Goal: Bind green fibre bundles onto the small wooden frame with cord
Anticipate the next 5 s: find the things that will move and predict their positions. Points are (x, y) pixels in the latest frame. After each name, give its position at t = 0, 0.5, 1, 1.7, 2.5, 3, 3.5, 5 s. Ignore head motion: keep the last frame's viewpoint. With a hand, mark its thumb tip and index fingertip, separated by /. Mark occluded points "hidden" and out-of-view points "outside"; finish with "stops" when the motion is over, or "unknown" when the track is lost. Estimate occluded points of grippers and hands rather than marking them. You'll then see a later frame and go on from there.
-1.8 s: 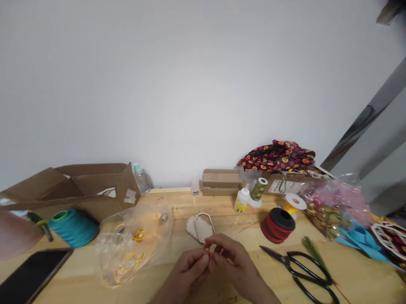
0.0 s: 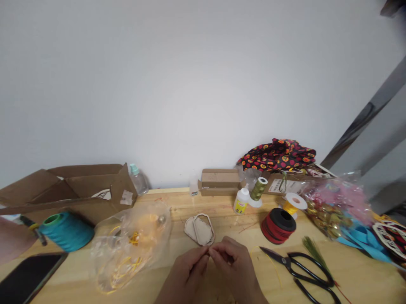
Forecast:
green fibre bundle tied with red cord: (208, 253) (205, 258) (206, 254) (203, 252) (208, 263) (208, 262) (203, 256) (207, 255)
left hand: (207, 257)/(214, 250) (204, 250)/(208, 270) (207, 253)/(203, 268) (203, 251)/(202, 264) (210, 262)/(209, 283) (209, 260)/(208, 279) (203, 258)/(201, 271) (211, 265)/(217, 265)
right hand: (212, 251)/(208, 257) (210, 250)/(208, 263) (212, 247)/(206, 252) (211, 247)/(206, 251) (214, 249)/(210, 255) (215, 247)/(212, 254) (212, 253)/(206, 246) (213, 252)/(210, 258)

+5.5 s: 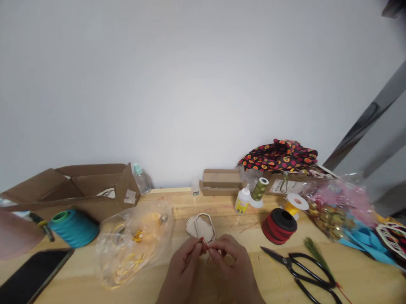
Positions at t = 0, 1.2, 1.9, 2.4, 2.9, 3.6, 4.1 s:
green fibre bundle tied with red cord: (204, 247) (211, 264) (207, 251) (202, 246) (201, 245) (204, 249) (202, 253)
left hand: (203, 244)/(206, 253) (213, 262)/(209, 282) (209, 250)/(210, 266) (202, 243)/(210, 252) (200, 241)/(205, 251) (206, 248)/(209, 259) (205, 246)/(208, 255)
right hand: (212, 250)/(206, 252) (214, 253)/(215, 264) (213, 252)/(208, 253) (209, 253)/(204, 257) (207, 255)/(201, 256) (211, 250)/(206, 253) (207, 252)/(205, 249)

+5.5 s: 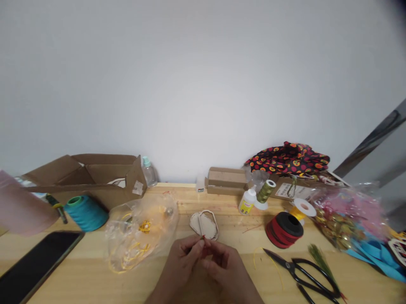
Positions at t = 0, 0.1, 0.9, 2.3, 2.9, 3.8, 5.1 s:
green fibre bundle tied with red cord: (204, 244) (204, 244) (210, 257) (211, 257) (210, 255) (207, 254) (205, 252)
left hand: (206, 242)/(207, 257) (205, 242)/(206, 259) (209, 257)/(209, 278) (211, 260)/(213, 279) (211, 253)/(210, 274) (208, 257)/(207, 274) (209, 254)/(214, 264)
right hand: (202, 263)/(198, 243) (202, 261)/(198, 244) (216, 253)/(208, 246) (221, 253)/(215, 256) (219, 260)/(213, 263) (210, 249)/(210, 258) (208, 244)/(211, 257)

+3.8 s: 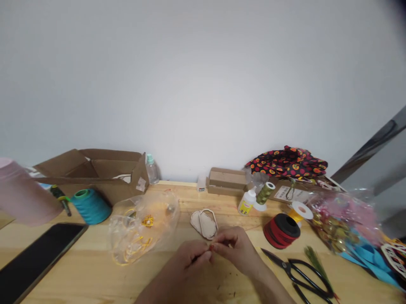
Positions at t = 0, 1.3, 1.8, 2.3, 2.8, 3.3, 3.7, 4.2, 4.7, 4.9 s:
green fibre bundle tied with red cord: (208, 249) (206, 248) (205, 244) (211, 259) (212, 262) (217, 253) (216, 248) (211, 246) (204, 246) (204, 241)
left hand: (209, 253)/(207, 268) (210, 250)/(215, 260) (207, 240)/(209, 258) (212, 262)/(221, 272) (212, 268)/(214, 284) (224, 258)/(229, 267) (222, 247)/(223, 257) (212, 244)/(213, 254) (210, 245)/(207, 263) (205, 241)/(205, 257)
right hand: (211, 245)/(211, 253) (209, 240)/(212, 253) (213, 247)/(210, 252) (217, 251)/(219, 259) (219, 255)/(217, 266) (223, 246)/(220, 250) (227, 244)/(224, 250) (218, 248)/(219, 258) (209, 251)/(209, 257) (207, 257)/(207, 264)

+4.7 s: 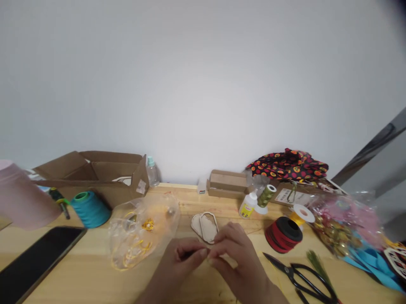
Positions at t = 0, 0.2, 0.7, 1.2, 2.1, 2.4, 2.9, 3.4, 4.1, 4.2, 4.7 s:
green fibre bundle tied with red cord: (206, 251) (206, 245) (202, 258) (197, 247) (200, 252) (200, 253) (198, 249) (197, 250) (197, 244) (196, 242) (197, 247)
left hand: (212, 249)/(209, 269) (207, 246)/(206, 262) (204, 258)/(206, 272) (197, 250)/(200, 260) (200, 255)/(204, 265) (203, 253)/(203, 268) (198, 249)/(198, 261) (199, 251)/(202, 258) (197, 246)/(198, 256) (196, 242)/(199, 250) (199, 247)/(201, 259)
right hand: (211, 256)/(212, 262) (208, 262)/(209, 270) (209, 235)/(208, 243) (205, 257)/(203, 265) (204, 241)/(205, 251) (203, 243)/(204, 251) (200, 242)/(203, 251) (202, 246)/(205, 256) (203, 242)/(200, 247) (205, 244)/(199, 245) (206, 245)/(202, 251)

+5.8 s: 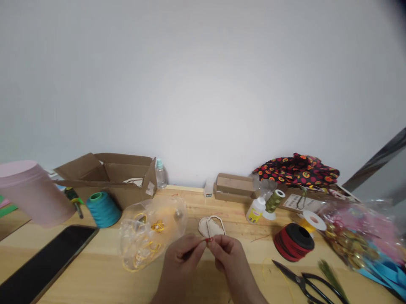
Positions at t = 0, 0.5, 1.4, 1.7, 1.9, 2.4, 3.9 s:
green fibre bundle tied with red cord: (207, 241) (208, 246) (212, 253) (208, 259) (209, 257) (210, 258) (206, 258)
left hand: (207, 245)/(210, 252) (209, 244)/(208, 255) (212, 247)/(216, 237) (217, 251)/(221, 250) (215, 252)/(220, 249) (215, 253)/(216, 257) (213, 249)/(215, 252)
right hand: (208, 241)/(210, 250) (215, 241)/(210, 238) (218, 242)/(216, 249) (217, 245)/(216, 252) (217, 246)/(218, 254) (217, 247)/(219, 259) (218, 252)/(214, 251)

